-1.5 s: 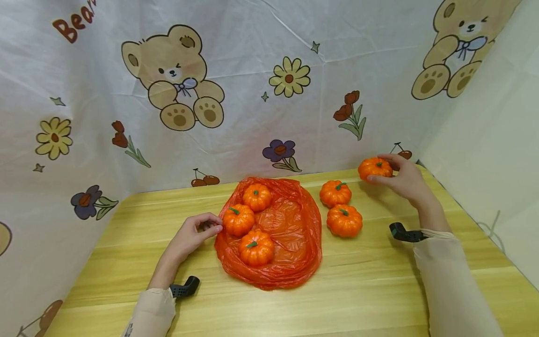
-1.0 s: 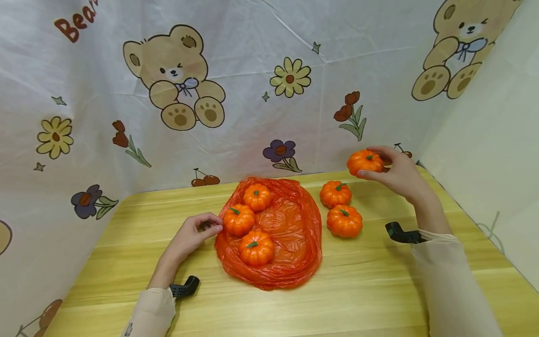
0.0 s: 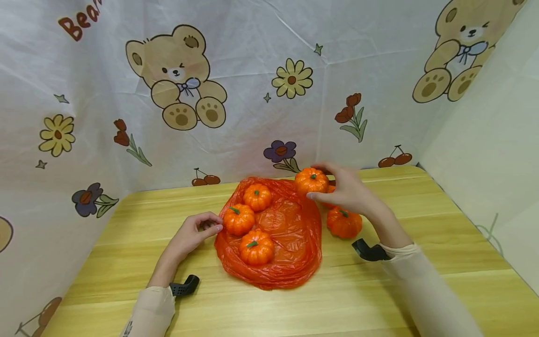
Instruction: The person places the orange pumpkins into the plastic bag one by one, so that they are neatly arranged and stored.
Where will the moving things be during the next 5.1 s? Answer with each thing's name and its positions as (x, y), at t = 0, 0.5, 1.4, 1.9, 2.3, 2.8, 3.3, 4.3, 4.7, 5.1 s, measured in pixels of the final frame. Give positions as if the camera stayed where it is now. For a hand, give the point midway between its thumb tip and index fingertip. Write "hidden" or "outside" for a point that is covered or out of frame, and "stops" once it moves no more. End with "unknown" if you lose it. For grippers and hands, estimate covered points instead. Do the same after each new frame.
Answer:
small orange pumpkin: (312, 183) (286, 203) (272, 216) stops
right hand: (313, 182) (287, 204) (272, 216) (273, 217) (276, 216) (275, 214) (288, 196) (362, 188) (356, 204) (350, 213)

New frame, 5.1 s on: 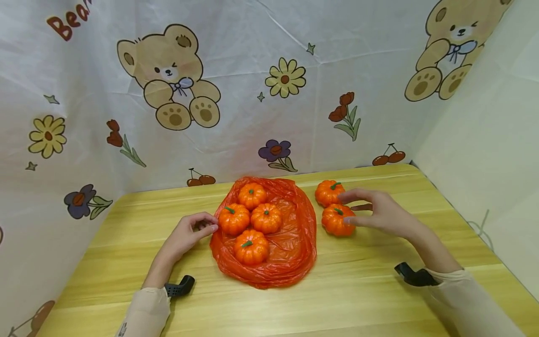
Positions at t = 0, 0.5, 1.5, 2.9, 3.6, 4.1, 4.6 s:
small orange pumpkin: (339, 220) (333, 229) (333, 203) (286, 188) (283, 196) stops
right hand: (344, 211) (336, 229) (336, 204) (287, 188) (285, 194) (281, 194) (285, 186)

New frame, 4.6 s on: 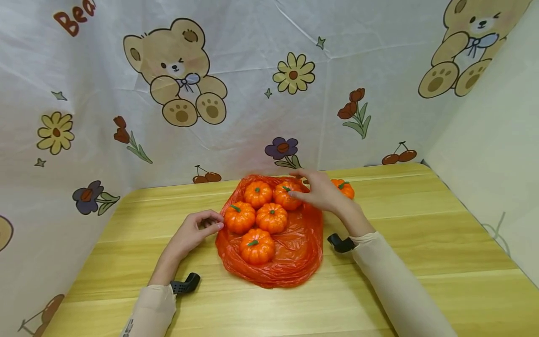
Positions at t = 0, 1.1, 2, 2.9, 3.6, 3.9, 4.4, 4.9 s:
small orange pumpkin: (341, 191) (341, 191) (338, 192) (338, 194) (330, 211) (319, 219) (307, 228) (301, 232)
right hand: (292, 185) (353, 172) (338, 190) (338, 192) (329, 212) (318, 220) (306, 230) (300, 232)

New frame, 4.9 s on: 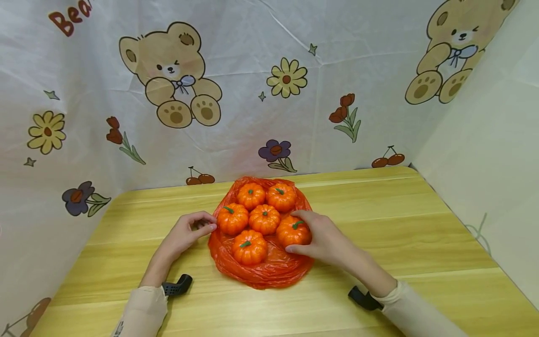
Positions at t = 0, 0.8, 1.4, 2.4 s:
right hand: (293, 233) (290, 226) (318, 200) (362, 202)

